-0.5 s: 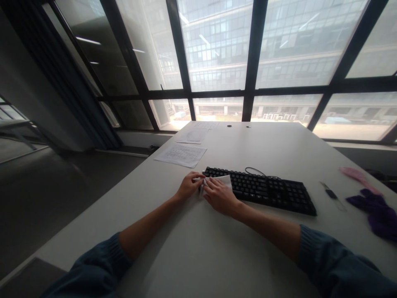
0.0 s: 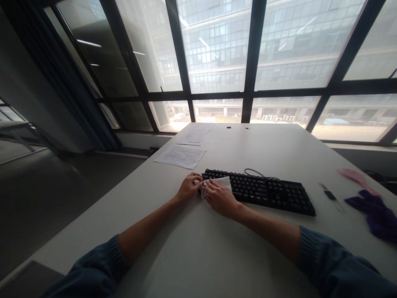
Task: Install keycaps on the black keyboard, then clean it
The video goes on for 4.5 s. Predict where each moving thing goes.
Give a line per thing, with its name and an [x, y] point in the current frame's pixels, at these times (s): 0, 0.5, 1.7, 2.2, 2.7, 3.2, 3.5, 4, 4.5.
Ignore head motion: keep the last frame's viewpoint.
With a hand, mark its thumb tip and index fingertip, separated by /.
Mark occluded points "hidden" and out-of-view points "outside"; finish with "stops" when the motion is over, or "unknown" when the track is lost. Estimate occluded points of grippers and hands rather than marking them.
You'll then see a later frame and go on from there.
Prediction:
white cleaning wipe: [218, 185] [220, 185] [222, 181] [224, 179] [220, 180] [215, 180] [230, 173] [219, 177] [223, 178]
left hand: [203, 182]/[203, 183] [205, 183]/[205, 184] [200, 178]/[201, 172] [198, 174]/[203, 176] stops
right hand: [204, 196]/[202, 186] [205, 193]/[205, 193] [204, 194]/[213, 177] [207, 185]/[215, 174] [203, 186]/[211, 173] [201, 191]/[207, 176] [210, 178]/[221, 167] [204, 184]/[210, 173] [207, 181]/[210, 171]

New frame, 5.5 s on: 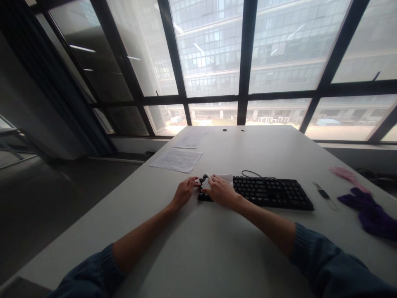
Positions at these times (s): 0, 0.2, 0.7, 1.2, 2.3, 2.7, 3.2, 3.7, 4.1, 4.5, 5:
white cleaning wipe: [218, 182] [214, 185] [220, 182] [225, 179] [215, 183] [214, 185] [212, 187] [221, 192] [220, 192] [227, 188] [228, 187]
left hand: [195, 178]/[199, 179] [194, 177]/[199, 178] [194, 177]/[199, 178] [194, 177]/[199, 178] [194, 177]/[199, 178] [195, 177]/[199, 179] [200, 183]/[201, 181] [206, 191]/[209, 190] [206, 191]/[210, 188] [208, 193]/[211, 190] [205, 188]/[209, 187]
right hand: [201, 189]/[207, 177] [196, 200]/[202, 183] [201, 192]/[210, 177] [208, 184]/[215, 173] [201, 193]/[204, 179] [200, 197]/[203, 181] [197, 202]/[198, 186] [211, 212]/[206, 192] [209, 211]/[206, 193] [220, 197]/[212, 193] [221, 196]/[213, 193]

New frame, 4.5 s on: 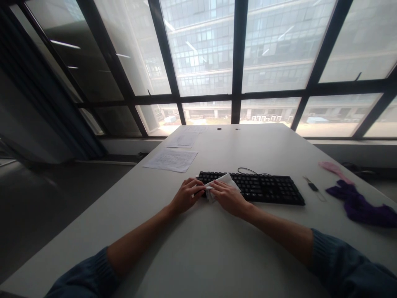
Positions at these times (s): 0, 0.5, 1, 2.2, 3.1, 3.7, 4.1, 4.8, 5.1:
right hand: [216, 195]/[207, 191] [217, 194]/[209, 191] [215, 193]/[210, 193] [215, 193]/[207, 190] [214, 192]/[210, 183] [214, 193]/[209, 182] [214, 193]/[209, 182] [214, 193]/[210, 186] [214, 193]/[210, 190]

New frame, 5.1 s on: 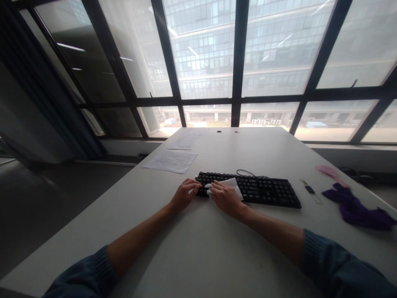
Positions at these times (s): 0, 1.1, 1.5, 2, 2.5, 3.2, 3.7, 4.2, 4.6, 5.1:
right hand: [213, 194]/[209, 191] [213, 194]/[208, 190] [212, 194]/[208, 190] [213, 193]/[208, 185] [216, 188]/[216, 179] [210, 194]/[210, 183] [212, 192]/[215, 179] [208, 199]/[209, 183] [209, 196]/[212, 181] [208, 200]/[210, 182]

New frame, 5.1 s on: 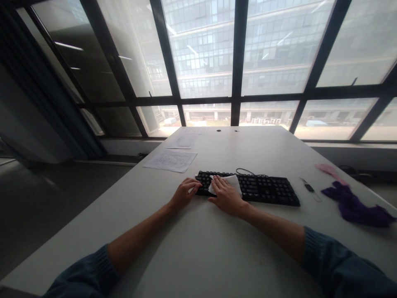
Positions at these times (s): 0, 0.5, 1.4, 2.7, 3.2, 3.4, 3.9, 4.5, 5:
white cleaning wipe: [225, 185] [222, 186] [222, 186] [219, 184] [218, 179] [223, 178] [216, 181] [215, 179] [212, 174]
right hand: [208, 199]/[210, 181] [207, 196]/[210, 180] [207, 197]/[209, 182] [209, 192]/[208, 184] [208, 195]/[212, 180] [211, 191]/[216, 177] [207, 197]/[210, 181] [204, 196]/[206, 179] [200, 181]/[204, 171]

